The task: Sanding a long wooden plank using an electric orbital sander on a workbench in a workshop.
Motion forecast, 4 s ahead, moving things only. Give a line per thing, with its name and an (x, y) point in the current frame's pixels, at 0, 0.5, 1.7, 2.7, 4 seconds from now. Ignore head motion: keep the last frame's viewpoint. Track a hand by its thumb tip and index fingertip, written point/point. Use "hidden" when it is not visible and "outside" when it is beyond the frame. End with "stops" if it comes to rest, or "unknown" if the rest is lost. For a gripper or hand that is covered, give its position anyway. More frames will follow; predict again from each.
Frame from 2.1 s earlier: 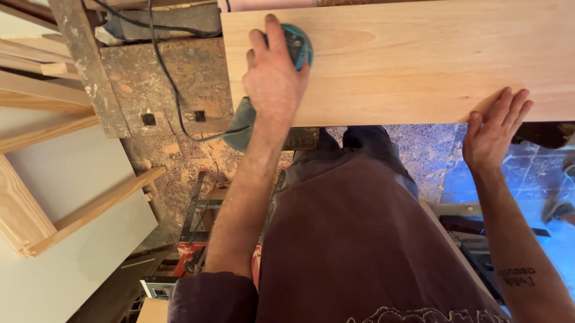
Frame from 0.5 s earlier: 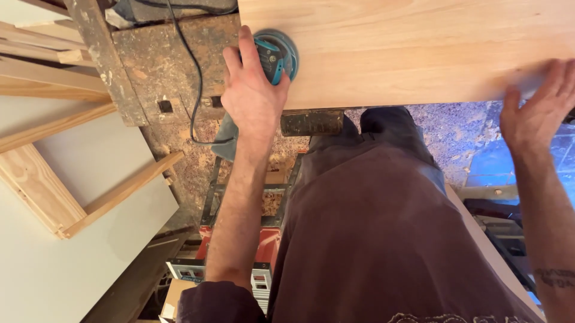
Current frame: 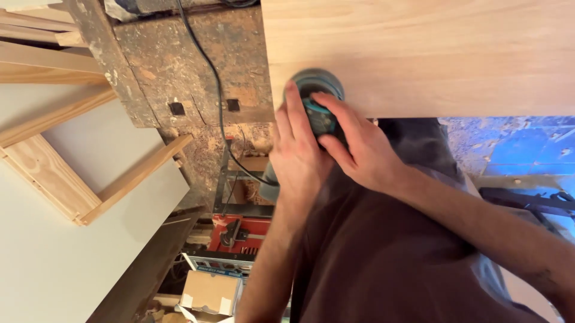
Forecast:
teal electric orbital sander: (316, 106) (318, 76) (340, 80) (347, 83) (303, 90)
left hand: (319, 117)/(289, 80) (324, 87)/(297, 54) (347, 96)/(323, 67) (357, 106)/(329, 70) (316, 105)/(285, 75)
right hand: (322, 136)/(317, 94) (331, 106)/(326, 67) (353, 136)/(351, 102) (359, 117)/(360, 79) (315, 119)/(313, 83)

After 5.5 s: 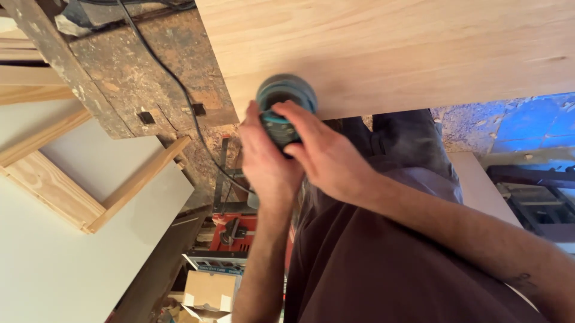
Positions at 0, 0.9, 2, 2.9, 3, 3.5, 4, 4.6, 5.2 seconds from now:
teal electric orbital sander: (283, 112) (387, 140) (300, 127) outside outside (567, 132) (408, 130) (356, 116) (539, 100)
left hand: (284, 122)/(248, 108) (409, 152)/(397, 129) (309, 146)/(283, 111) outside outside outside (409, 155)/(413, 106) (344, 134)/(333, 86) (530, 127)/(555, 66)
right hand: (288, 150)/(277, 109) (425, 164)/(433, 129) (303, 161)/(308, 121) outside outside outside (405, 160)/(427, 116) (356, 153)/(366, 99) (550, 147)/outside

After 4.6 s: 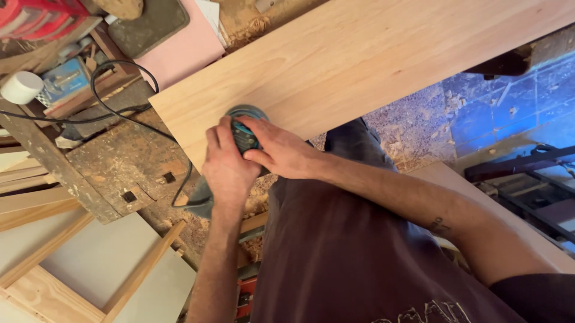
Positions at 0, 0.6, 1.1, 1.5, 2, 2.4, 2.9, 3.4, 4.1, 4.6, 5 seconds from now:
teal electric orbital sander: (244, 131) (342, 88) (397, 72) (358, 83) (266, 112) (217, 128) (254, 100) (331, 53) (367, 48) (279, 89) (214, 112)
left hand: (252, 149)/(227, 118) (357, 106)/(339, 68) (409, 76)/(412, 47) (383, 89)/(365, 59) (292, 130)/(263, 92) (234, 147)/(199, 115) (264, 122)/(235, 90) (350, 77)/(324, 36) (376, 49)/(375, 21) (304, 101)/(273, 64) (240, 126)/(201, 96)
right hand: (245, 152)/(237, 116) (360, 111)/(353, 71) (428, 84)/(421, 46) (386, 94)/(380, 55) (281, 128)/(272, 90) (220, 147)/(210, 114) (259, 123)/(247, 87) (351, 75)/(340, 36) (402, 57)/(391, 23) (309, 97)/(296, 65) (228, 125)/(212, 94)

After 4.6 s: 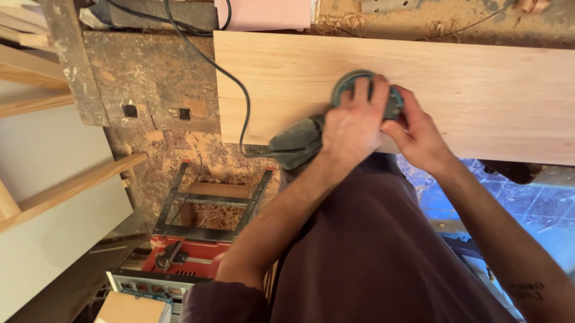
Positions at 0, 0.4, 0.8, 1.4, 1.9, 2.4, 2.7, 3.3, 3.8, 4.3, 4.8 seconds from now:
teal electric orbital sander: (365, 99) (296, 87) (263, 77) (389, 67) (477, 68) (485, 82) (423, 75) (298, 57) (283, 36) (426, 18) (547, 36)
left hand: (380, 122)/(380, 76) (308, 112)/(294, 66) (269, 98)/(245, 58) (383, 93)/(370, 48) (492, 88)/(488, 46) (492, 95)/(512, 63) (434, 84)/(440, 53) (316, 74)/(300, 40) (290, 57)/(264, 14) (414, 45)/outside (536, 58)/(553, 15)
right hand: (387, 121)/(391, 86) (304, 107)/(305, 69) (260, 99)/(261, 61) (392, 91)/(394, 51) (502, 90)/(499, 59) (516, 105)/(519, 72) (448, 95)/(452, 63) (311, 71)/(313, 39) (286, 49)/(284, 8) (436, 36)/outside outside/(565, 24)

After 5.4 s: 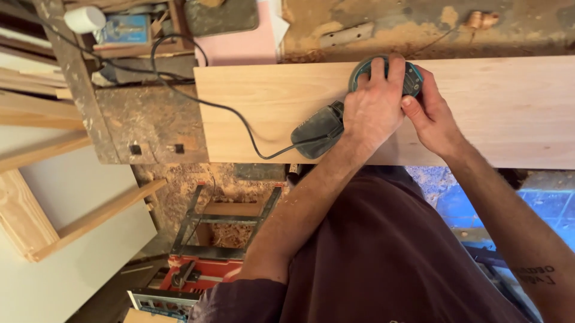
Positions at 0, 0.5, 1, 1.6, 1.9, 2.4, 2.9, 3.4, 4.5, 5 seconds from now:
teal electric orbital sander: (385, 81) (282, 95) (204, 91) (187, 113) (186, 113) (238, 102) (291, 115) (230, 123) (225, 124) (179, 104)
long pale wooden plank: (395, 113) (395, 113) (395, 113) (376, 112) (370, 124) (365, 117) stops
left hand: (401, 95)/(394, 60) (302, 105)/(282, 76) (221, 91)/(191, 79) (201, 120)/(164, 107) (200, 118)/(163, 106) (244, 101)/(226, 90) (318, 136)/(284, 96) (263, 133)/(223, 108) (257, 138)/(223, 113) (202, 107)/(176, 93)
right hand: (407, 98)/(407, 67) (295, 107)/(299, 79) (213, 101)/(211, 72) (306, 90)/(305, 66) (306, 102)/(300, 78) (246, 100)/(239, 74) (294, 114)/(284, 93) (226, 119)/(219, 103) (222, 123)/(218, 107) (166, 100)/(170, 90)

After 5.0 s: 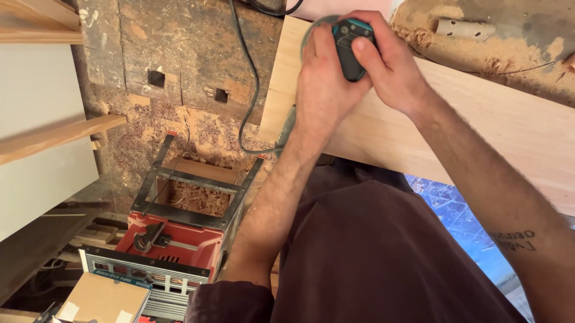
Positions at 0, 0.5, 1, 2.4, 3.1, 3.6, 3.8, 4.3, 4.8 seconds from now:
teal electric orbital sander: (345, 48) (308, 107) (350, 87) outside (525, 113) (417, 90) (377, 70) (325, 73) (460, 105)
left hand: (372, 64)/(334, 29) (338, 124)/(300, 87) (373, 111)/(338, 66) outside (533, 138)/(533, 99) (431, 106)/(419, 71) (399, 89)/(377, 49) (353, 89)/(316, 57) (465, 124)/(448, 83)
right hand: (355, 39)/(347, 23) (309, 111)/(301, 83) (351, 91)/(348, 60) outside (572, 120)/(557, 101) (445, 85)/(435, 64) (400, 66)/(393, 44) (329, 66)/(325, 45) (483, 111)/(464, 80)

